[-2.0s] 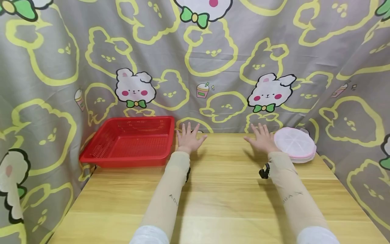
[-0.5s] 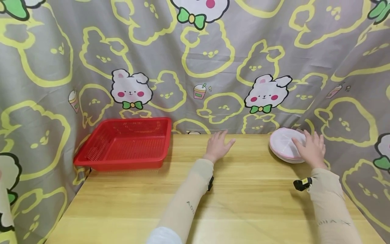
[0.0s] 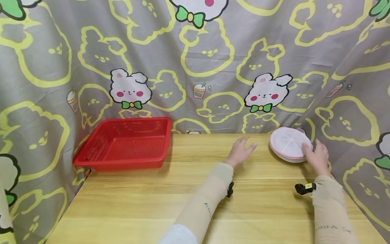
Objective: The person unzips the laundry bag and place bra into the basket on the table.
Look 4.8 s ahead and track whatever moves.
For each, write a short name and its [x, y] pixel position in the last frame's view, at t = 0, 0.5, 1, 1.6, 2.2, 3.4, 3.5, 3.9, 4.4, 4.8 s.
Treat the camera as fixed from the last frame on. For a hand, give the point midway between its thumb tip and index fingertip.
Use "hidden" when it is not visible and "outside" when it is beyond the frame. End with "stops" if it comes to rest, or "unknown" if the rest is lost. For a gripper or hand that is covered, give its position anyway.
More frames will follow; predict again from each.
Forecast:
round white mesh laundry bag with pink trim: [290, 143] [291, 143] [286, 144] [273, 145] [264, 147] [233, 151] [229, 152] [220, 153] [214, 155] [213, 157]
right hand: [315, 142] [313, 146] [305, 144] [290, 143] [280, 144] [246, 145] [243, 145] [233, 146] [226, 147] [225, 148]

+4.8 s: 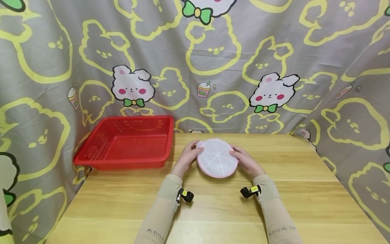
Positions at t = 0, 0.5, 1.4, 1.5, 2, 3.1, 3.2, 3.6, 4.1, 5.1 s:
left hand: [202, 145] [200, 144] [205, 137] [207, 137] [211, 136] [216, 142] [216, 142] [215, 142] [216, 143] [213, 145]
right hand: [229, 149] [231, 148] [234, 142] [234, 142] [226, 141] [222, 144] [222, 144] [223, 145] stops

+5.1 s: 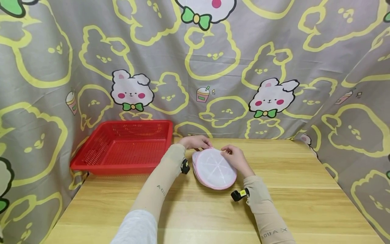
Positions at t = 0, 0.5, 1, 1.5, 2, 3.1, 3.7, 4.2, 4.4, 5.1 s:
round white mesh laundry bag with pink trim: [215, 169] [214, 167] [213, 166] [214, 166] [216, 165] [218, 164] [219, 163] [220, 163] [221, 162] [223, 159]
left hand: [212, 150] [212, 147] [214, 145] [212, 145] [209, 145] [203, 147] stops
right hand: [222, 152] [222, 152] [221, 151] [223, 151] [226, 150] [228, 149] [230, 148] [231, 148] [232, 147] [237, 147]

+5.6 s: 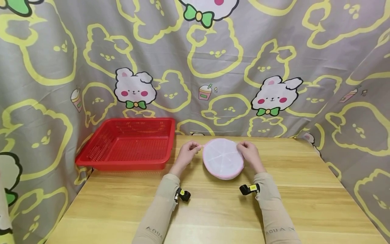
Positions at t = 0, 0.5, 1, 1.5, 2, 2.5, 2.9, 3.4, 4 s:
right hand: [240, 147] [242, 146] [235, 139] [229, 145] [228, 148] [228, 149] [227, 150] [229, 148] [231, 147]

